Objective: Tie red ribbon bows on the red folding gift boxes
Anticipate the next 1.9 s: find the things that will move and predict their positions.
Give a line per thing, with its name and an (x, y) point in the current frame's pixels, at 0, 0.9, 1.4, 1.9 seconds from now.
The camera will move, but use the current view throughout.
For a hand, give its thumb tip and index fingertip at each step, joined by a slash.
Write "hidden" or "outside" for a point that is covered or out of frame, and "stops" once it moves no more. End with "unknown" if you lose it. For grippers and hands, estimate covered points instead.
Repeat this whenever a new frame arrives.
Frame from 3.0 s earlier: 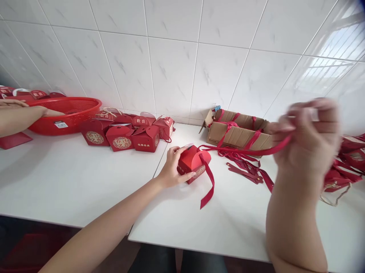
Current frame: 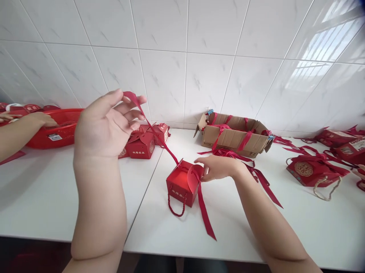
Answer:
red folding gift box: (184, 184) (175, 184) stops
red ribbon: (173, 156) (161, 159) (163, 156) (169, 150)
left hand: (121, 92)/(124, 101) (115, 91)/(110, 99) (143, 101)/(125, 85) (173, 92)/(168, 95)
right hand: (203, 182)/(195, 167) (209, 151)/(208, 152) (211, 138)/(208, 140) (212, 111)/(210, 121)

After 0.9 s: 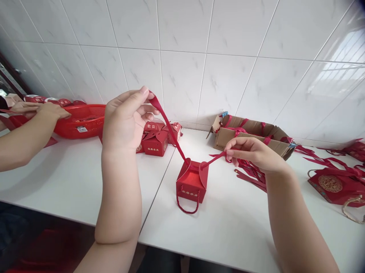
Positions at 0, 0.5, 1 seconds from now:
red ribbon: (184, 157) (185, 154) (191, 148)
left hand: (150, 89)/(144, 96) (172, 99)/(157, 83) (201, 92)/(194, 94)
right hand: (229, 153)/(228, 154) (234, 140)/(228, 141) (239, 112)/(234, 123)

